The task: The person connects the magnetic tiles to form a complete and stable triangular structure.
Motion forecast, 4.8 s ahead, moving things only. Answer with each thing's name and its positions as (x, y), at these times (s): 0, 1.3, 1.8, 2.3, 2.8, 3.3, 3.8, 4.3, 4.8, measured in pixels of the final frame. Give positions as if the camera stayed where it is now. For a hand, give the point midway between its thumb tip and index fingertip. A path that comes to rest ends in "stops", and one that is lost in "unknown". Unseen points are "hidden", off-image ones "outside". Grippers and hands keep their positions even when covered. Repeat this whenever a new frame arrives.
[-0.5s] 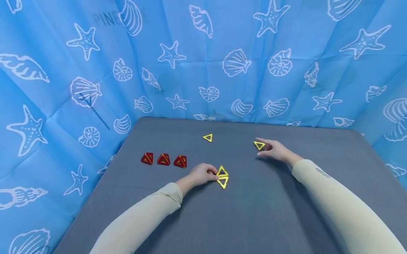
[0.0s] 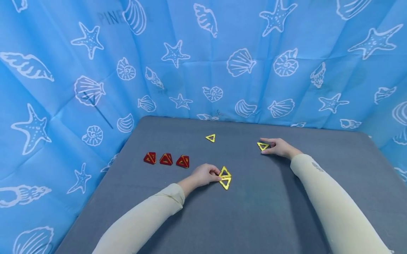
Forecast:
yellow and red triangular magnetic tile: (263, 146) (267, 146) (268, 151) (260, 156) (251, 167) (245, 175) (241, 179) (239, 179) (236, 178)
right hand: (265, 146) (269, 148) (270, 152) (265, 155) (255, 167) (250, 174) (245, 179) (242, 179) (240, 178)

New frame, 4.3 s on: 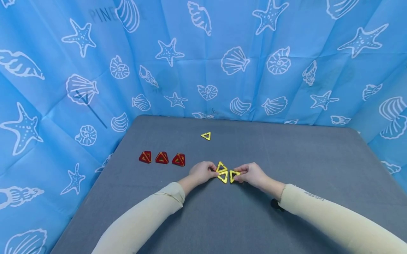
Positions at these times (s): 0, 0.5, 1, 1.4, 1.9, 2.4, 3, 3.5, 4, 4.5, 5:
yellow and red triangular magnetic tile: (234, 176) (231, 175) (230, 170) (228, 169) (227, 168) (227, 170) stops
right hand: (238, 176) (235, 175) (234, 169) (232, 167) (231, 167) (231, 167) (229, 167) (229, 167) (231, 169) (231, 168) (228, 145)

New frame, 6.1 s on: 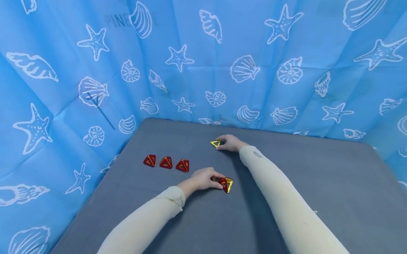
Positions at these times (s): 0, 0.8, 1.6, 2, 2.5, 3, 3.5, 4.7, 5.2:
yellow and red triangular magnetic tile: (216, 144) (234, 153) (244, 162) (244, 168) (243, 177) (244, 181) (242, 184) (233, 184) (232, 184)
right hand: (220, 144) (238, 150) (249, 158) (249, 165) (249, 177) (246, 181) (245, 181) (236, 183) (235, 183)

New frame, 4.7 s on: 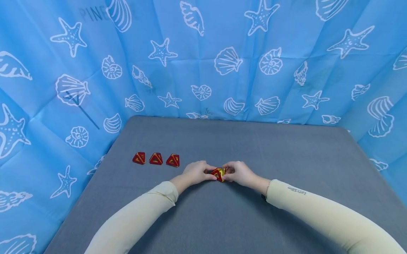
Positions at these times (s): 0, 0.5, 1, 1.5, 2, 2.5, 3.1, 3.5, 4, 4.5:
yellow and red triangular magnetic tile: (217, 174) (217, 174) (217, 174) (217, 173) (216, 173) (216, 173) (215, 172) (216, 172) (207, 170) (197, 164)
yellow and red triangular magnetic tile: (223, 174) (221, 174) (221, 174) (221, 173) (220, 173) (220, 173) (219, 171) (219, 171) (211, 169) (201, 163)
left hand: (221, 174) (222, 174) (223, 174) (219, 168) (219, 179) (218, 179) (219, 175) (218, 173) (210, 170) (198, 164)
right hand: (226, 173) (225, 174) (225, 175) (227, 174) (227, 178) (227, 178) (223, 170) (221, 172) (213, 169) (202, 164)

